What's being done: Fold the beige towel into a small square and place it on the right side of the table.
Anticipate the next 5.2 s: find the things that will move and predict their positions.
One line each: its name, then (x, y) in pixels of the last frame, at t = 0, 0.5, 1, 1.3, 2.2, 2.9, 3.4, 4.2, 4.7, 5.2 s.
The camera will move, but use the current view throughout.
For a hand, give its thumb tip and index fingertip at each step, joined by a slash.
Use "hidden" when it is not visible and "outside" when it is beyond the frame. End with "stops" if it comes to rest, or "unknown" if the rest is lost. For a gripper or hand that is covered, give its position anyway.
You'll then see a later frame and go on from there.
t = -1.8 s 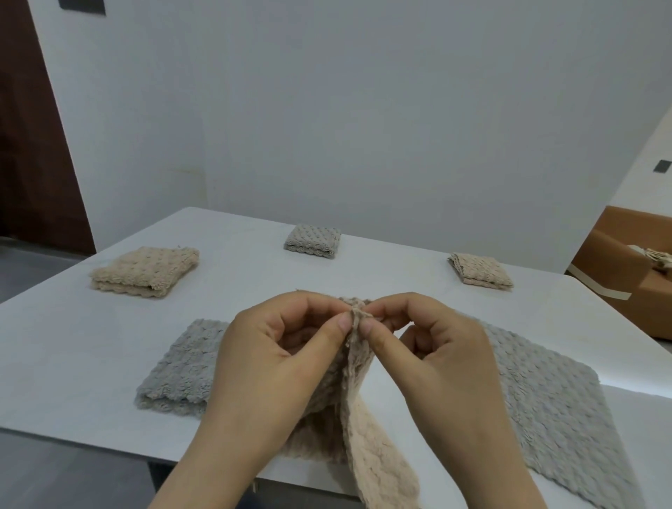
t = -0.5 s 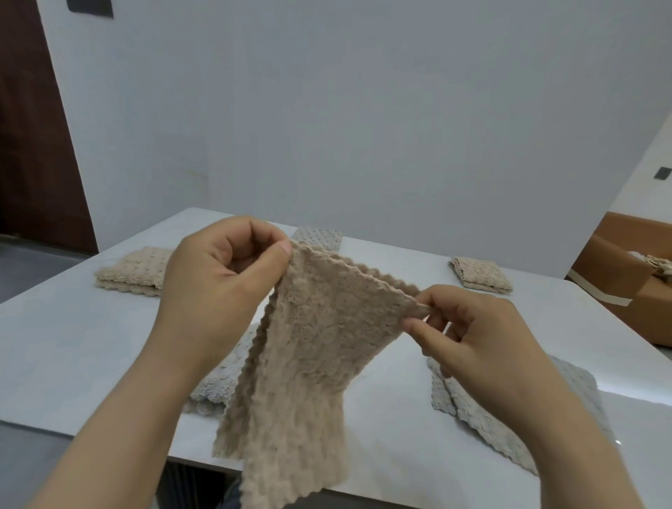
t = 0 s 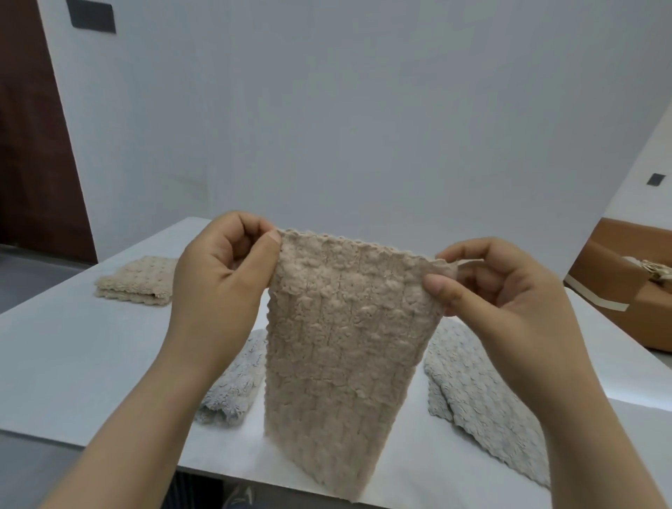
beige towel: (341, 352) (326, 376) (325, 398) (332, 404) (362, 406) (369, 408) (358, 425) (343, 443) (341, 442) (343, 434)
left hand: (277, 230)/(283, 244) (311, 251)/(319, 260) (348, 270)/(355, 280) (347, 312)/(337, 303) (327, 409)/(309, 428) (279, 433)/(264, 450) (268, 408)/(236, 445) (248, 399)/(234, 421) (260, 377)/(255, 396) (299, 384)/(306, 385)
right hand: (424, 284)/(434, 266) (434, 274)/(438, 243) (360, 285)/(355, 283) (371, 282)/(371, 291) (413, 291)/(410, 296) (449, 306)/(444, 310) (460, 339)/(455, 342) (448, 367)/(443, 375) (443, 372)/(442, 381) (396, 374)/(399, 385)

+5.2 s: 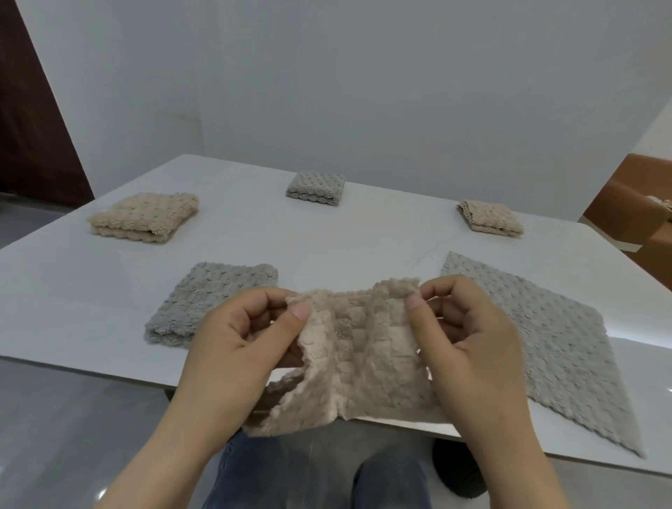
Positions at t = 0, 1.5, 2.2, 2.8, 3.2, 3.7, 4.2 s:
beige towel: (352, 357) (340, 392) (336, 398) (294, 362) (295, 374) (338, 376) (350, 367)
left hand: (304, 309)/(311, 310) (343, 321)/(337, 325) (344, 359)/(332, 323) (285, 327)/(284, 314) (254, 307)/(257, 301) (301, 324)/(308, 324) (323, 336)/(329, 309)
right hand: (409, 297)/(413, 308) (342, 326)/(350, 332) (335, 325)/(345, 335) (338, 359)/(351, 329) (344, 355)/(359, 350) (368, 331)/(379, 335) (381, 341)/(398, 314)

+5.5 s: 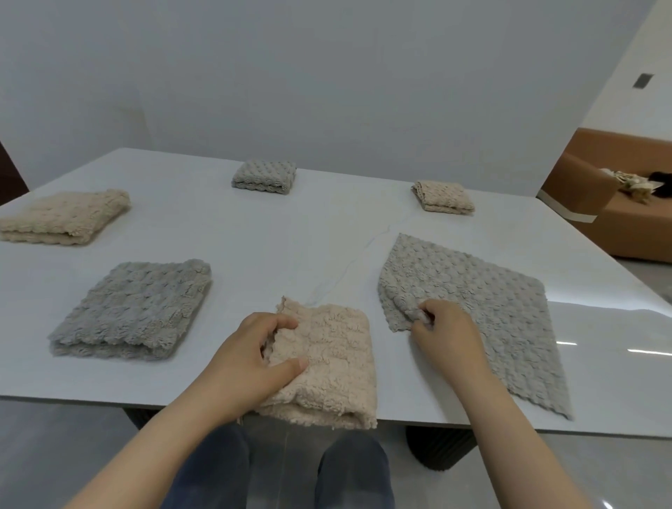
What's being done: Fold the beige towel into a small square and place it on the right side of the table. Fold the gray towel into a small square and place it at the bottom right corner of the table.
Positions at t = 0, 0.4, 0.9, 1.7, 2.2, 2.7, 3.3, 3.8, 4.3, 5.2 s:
beige towel: (328, 362) (323, 361) (333, 336) (427, 360) (524, 365) (559, 353) (543, 354) stops
gray towel: (485, 313) (472, 300) (448, 273) (446, 276) (446, 276) (446, 276) (446, 276) (437, 267) (399, 264) (315, 266)
left hand: (306, 354)/(302, 318) (301, 356)/(299, 319) (317, 335)/(314, 300) (405, 356)/(402, 316) (501, 375)/(482, 324) (545, 361)/(525, 316) (425, 317)/(430, 307) (376, 306)/(382, 291) (338, 294)/(342, 256) (239, 272)/(238, 277)
right hand: (421, 323)/(423, 326) (411, 291)/(406, 298) (383, 262)/(376, 255) (432, 352)/(435, 358) (534, 351)/(547, 342) (576, 342)/(585, 332) (483, 321)/(478, 308) (446, 305)/(449, 312) (383, 288)/(385, 296) (307, 214)/(297, 232)

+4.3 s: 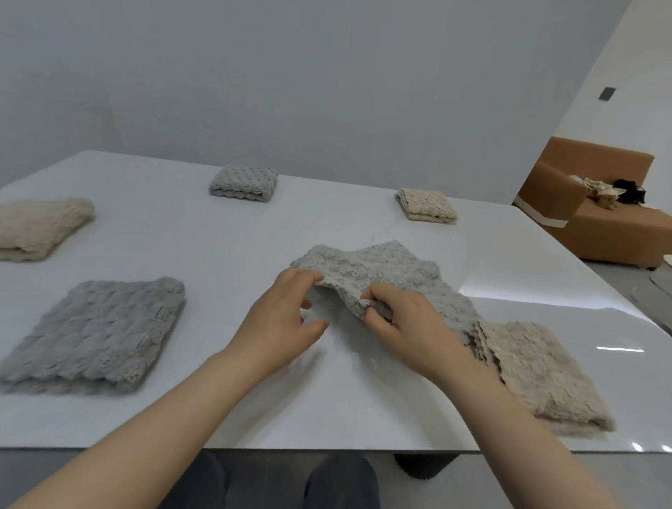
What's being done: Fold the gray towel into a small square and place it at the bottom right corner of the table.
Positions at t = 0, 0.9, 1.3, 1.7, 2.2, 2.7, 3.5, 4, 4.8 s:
gray towel: (386, 281) (299, 293) (290, 295) (263, 300) (247, 349) (240, 355) (180, 371) (180, 383) (182, 404)
left hand: (324, 315)/(327, 273) (214, 299)/(213, 306) (157, 272)/(134, 297) outside (62, 217)/(71, 246) (68, 225)/(101, 272) (121, 233)/(146, 234) (137, 249)/(168, 229) (150, 279)/(183, 248)
right hand: (370, 308)/(373, 317) (291, 242)/(279, 263) (328, 171)/(305, 202) (418, 47)/(389, 40) (407, 211)/(403, 215) (349, 219)/(339, 202) (217, 264)/(179, 241) (146, 269)/(181, 273) (178, 265)/(175, 274)

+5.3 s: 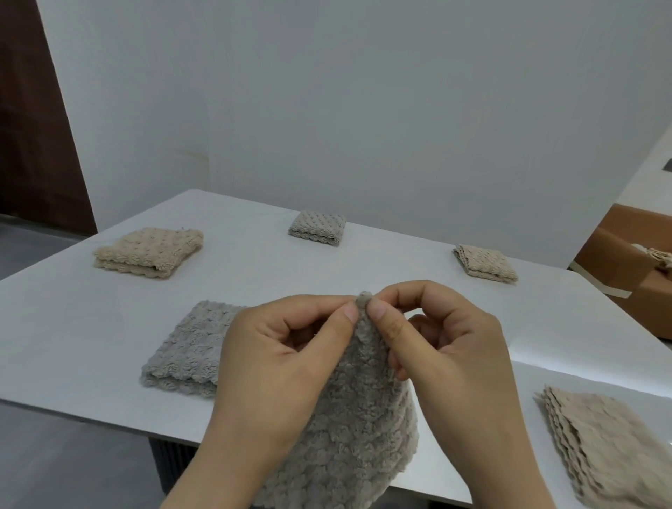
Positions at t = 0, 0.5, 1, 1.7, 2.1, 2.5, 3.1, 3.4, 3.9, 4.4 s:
gray towel: (352, 415) (321, 397) (312, 394) (332, 416) (344, 438) (365, 437) (374, 432) (375, 427) stops
left hand: (362, 308)/(381, 295) (288, 271)/(304, 268) (270, 272)/(286, 273) (338, 311)/(344, 312) (350, 331)/(355, 332) (361, 354)/(357, 353) (345, 407)/(333, 414) (322, 424)/(308, 431) (303, 452)/(279, 451) (273, 455)/(258, 453)
right hand: (367, 310)/(366, 314) (382, 319)/(383, 338) (392, 338)/(393, 345) (386, 343)/(383, 323) (363, 342)/(360, 350) (386, 324)/(387, 344) (406, 316)/(405, 337) (418, 313)/(418, 333) (451, 304)/(446, 314) (474, 313)/(468, 324)

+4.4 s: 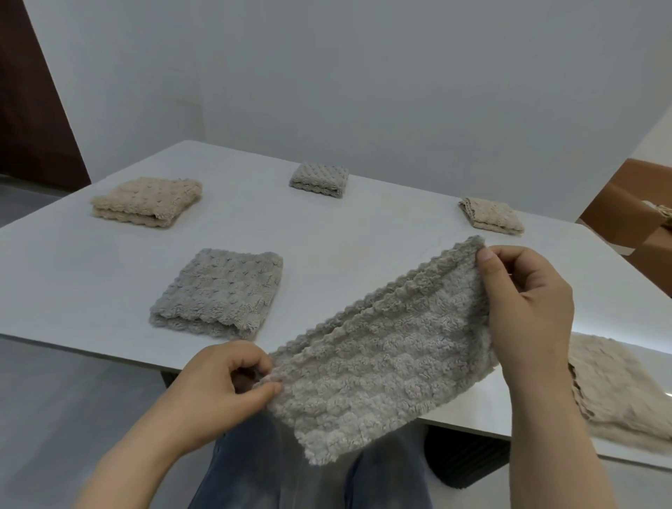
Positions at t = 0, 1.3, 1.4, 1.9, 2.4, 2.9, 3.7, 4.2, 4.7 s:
gray towel: (383, 355) (353, 354) (352, 362) (356, 347) (371, 321) (366, 319) (371, 348) (367, 348) (375, 355)
left hand: (282, 385)/(268, 382) (252, 314)/(252, 329) (255, 310)/(253, 324) (272, 288)/(268, 294) (261, 271)/(250, 279) (344, 271)/(335, 275) (362, 296)/(382, 290) (346, 283)/(364, 291) (369, 297)/(383, 292)
right hand: (484, 247)/(477, 259) (471, 284)/(463, 293) (468, 289)/(463, 300) (472, 274)/(468, 286) (505, 277)/(500, 286) (409, 278)/(407, 286) (380, 297)/(378, 276) (379, 292)/(399, 300) (374, 290)/(394, 300)

